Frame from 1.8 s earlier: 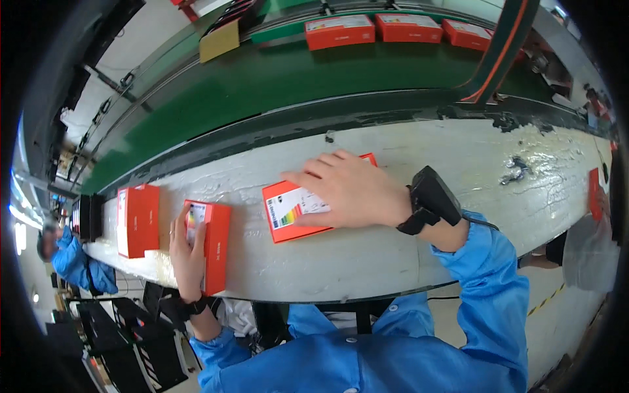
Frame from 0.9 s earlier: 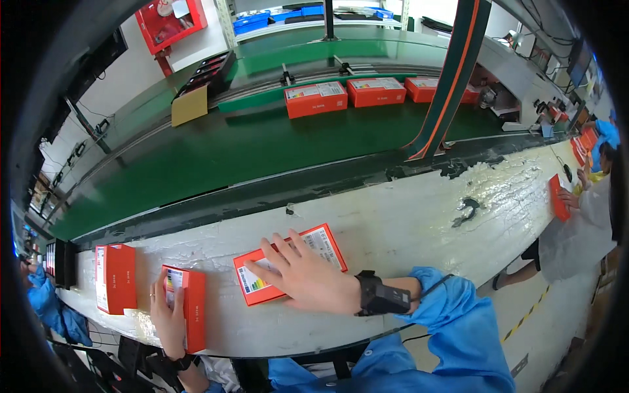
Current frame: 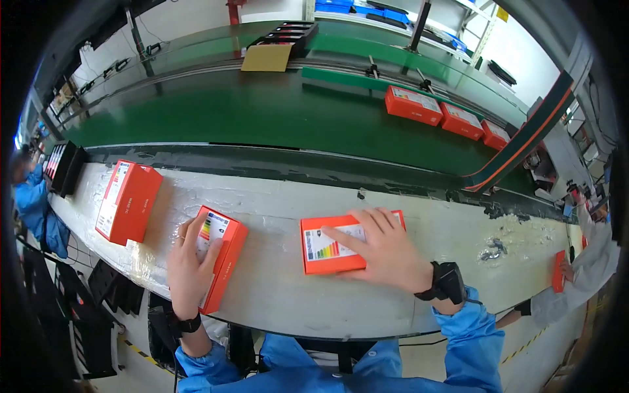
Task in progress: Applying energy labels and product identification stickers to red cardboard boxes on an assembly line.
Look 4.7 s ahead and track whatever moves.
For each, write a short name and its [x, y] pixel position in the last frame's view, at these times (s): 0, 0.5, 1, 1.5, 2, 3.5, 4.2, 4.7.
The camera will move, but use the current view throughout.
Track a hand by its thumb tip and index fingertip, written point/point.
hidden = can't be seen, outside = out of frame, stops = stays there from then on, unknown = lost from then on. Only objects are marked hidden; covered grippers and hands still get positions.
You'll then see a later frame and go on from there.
red labeled cardboard box: [352, 242] [343, 92] [391, 98] stops
red labeled cardboard box: [216, 255] [216, 255] [216, 255] [207, 266] [269, 254] [388, 111] stops
red labeled cardboard box: [121, 201] [121, 201] [121, 201] [121, 201] [126, 196] [193, 238] stops
left hand: [214, 241]/[204, 215] [219, 242]/[205, 216] [208, 241]/[201, 218] [185, 251]/[172, 235] [128, 204]/[106, 188] [200, 250]/[178, 216] [194, 243]/[174, 214] [195, 243]/[175, 215]
right hand: [343, 273]/[325, 229] [334, 129]/[336, 98] [292, 225]/[291, 208] [275, 256]/[268, 236] [280, 282]/[270, 241] [302, 139]/[309, 114] [270, 217]/[269, 198] [273, 217]/[270, 197]

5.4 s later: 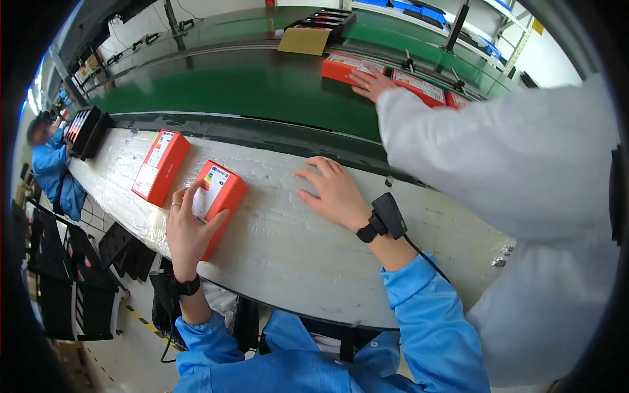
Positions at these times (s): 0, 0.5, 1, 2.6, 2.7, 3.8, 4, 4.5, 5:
red labeled cardboard box: [215, 207] [215, 207] [215, 207] [265, 213] [279, 212] [337, 235] stops
red labeled cardboard box: [161, 168] [161, 168] [161, 168] [156, 170] [161, 168] [215, 204] [215, 204] [215, 205] [207, 205]
left hand: [219, 213]/[199, 183] [219, 214]/[198, 184] [217, 214]/[198, 184] [164, 164]/[144, 148] [167, 164]/[148, 147] [208, 222]/[196, 183] [209, 221]/[197, 182] [209, 221]/[197, 182] [195, 222]/[188, 181]

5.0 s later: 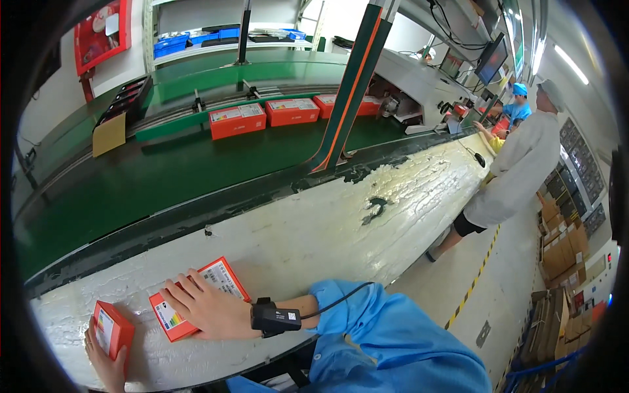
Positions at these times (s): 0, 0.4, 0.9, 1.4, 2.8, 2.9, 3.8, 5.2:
right hand: [185, 336]/[168, 288] [186, 335]/[168, 288] [189, 337]/[168, 293] [189, 335]/[166, 301] [187, 337]/[166, 294] [187, 336]/[168, 290] [198, 333]/[173, 291] [191, 335]/[171, 291]

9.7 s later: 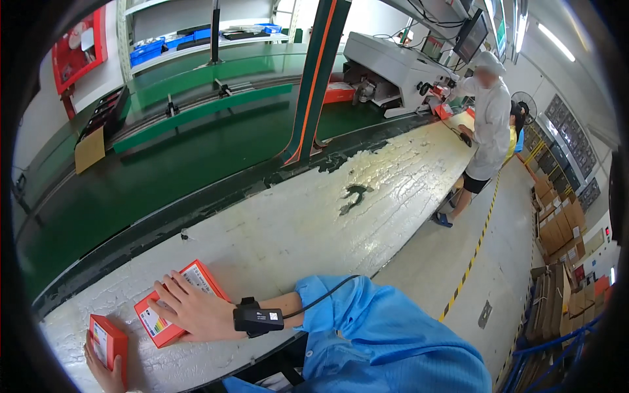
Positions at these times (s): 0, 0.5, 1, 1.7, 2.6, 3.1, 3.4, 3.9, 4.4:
red labeled cardboard box: [181, 304] [182, 304] [179, 300] [174, 143] [197, 129] stops
red labeled cardboard box: [108, 346] [107, 345] [110, 341] [103, 346] [184, 353] [164, 345] [183, 344] [142, 167] [147, 152]
left hand: [117, 355]/[89, 333] [117, 354]/[89, 332] [119, 358]/[89, 333] [128, 357]/[91, 334] [129, 353]/[112, 336] [131, 350]/[116, 339] [132, 353]/[117, 340] stops
right hand: [178, 342]/[153, 299] [178, 340]/[153, 299] [183, 340]/[156, 299] [176, 180]/[169, 147] [188, 386]/[148, 352] [202, 375]/[156, 339] [210, 369]/[166, 341] [152, 200]/[133, 172] [165, 280]/[154, 257]

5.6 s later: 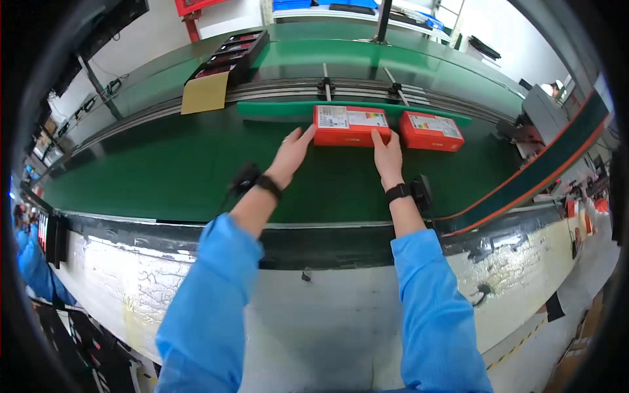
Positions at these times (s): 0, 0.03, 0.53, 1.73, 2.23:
red labeled cardboard box: [352, 126] [352, 126] [331, 169] [384, 126] [384, 126]
left hand: [316, 138]/[308, 134] [320, 127]/[317, 127] [285, 142]/[296, 141] [247, 230]/[257, 227] [294, 272]/[299, 226]
right hand: [385, 130]/[392, 130] [381, 130]/[388, 130] [363, 203]/[355, 166] [299, 233]/[297, 214] [285, 254]/[280, 231]

